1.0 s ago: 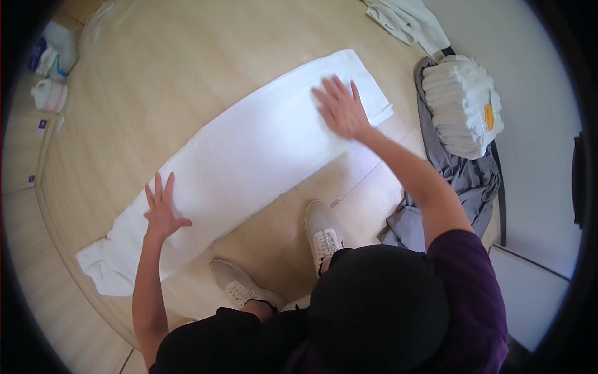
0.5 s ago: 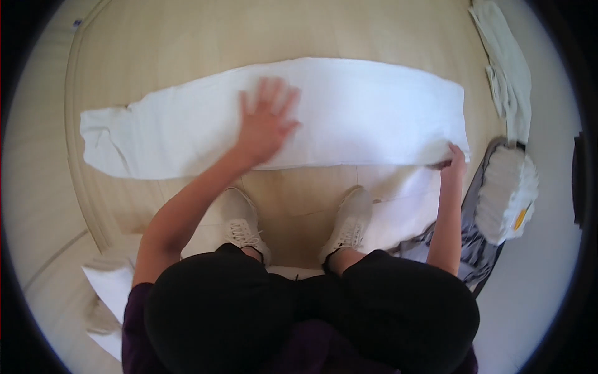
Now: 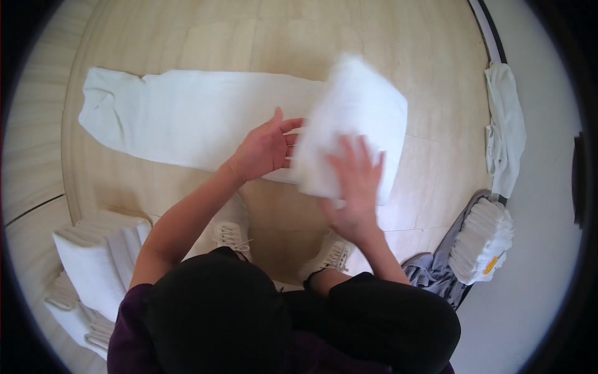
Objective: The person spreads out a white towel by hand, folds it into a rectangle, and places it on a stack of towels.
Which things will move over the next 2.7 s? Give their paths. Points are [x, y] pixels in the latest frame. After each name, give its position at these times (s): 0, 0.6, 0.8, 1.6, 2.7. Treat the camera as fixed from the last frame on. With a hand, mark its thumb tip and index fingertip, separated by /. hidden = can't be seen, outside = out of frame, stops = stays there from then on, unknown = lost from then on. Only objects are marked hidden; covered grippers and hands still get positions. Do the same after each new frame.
white towel: [271, 120] [256, 124] [249, 122] [267, 116] [277, 123]
left hand: [292, 125]/[312, 124] [290, 138]/[294, 129] [293, 136]/[296, 126] [201, 141]/[202, 138] [165, 136]/[148, 118]
right hand: [330, 196]/[335, 159] [360, 129]/[373, 104] [354, 158]/[355, 133] [476, 146]/[484, 142] [326, 172]/[319, 162]

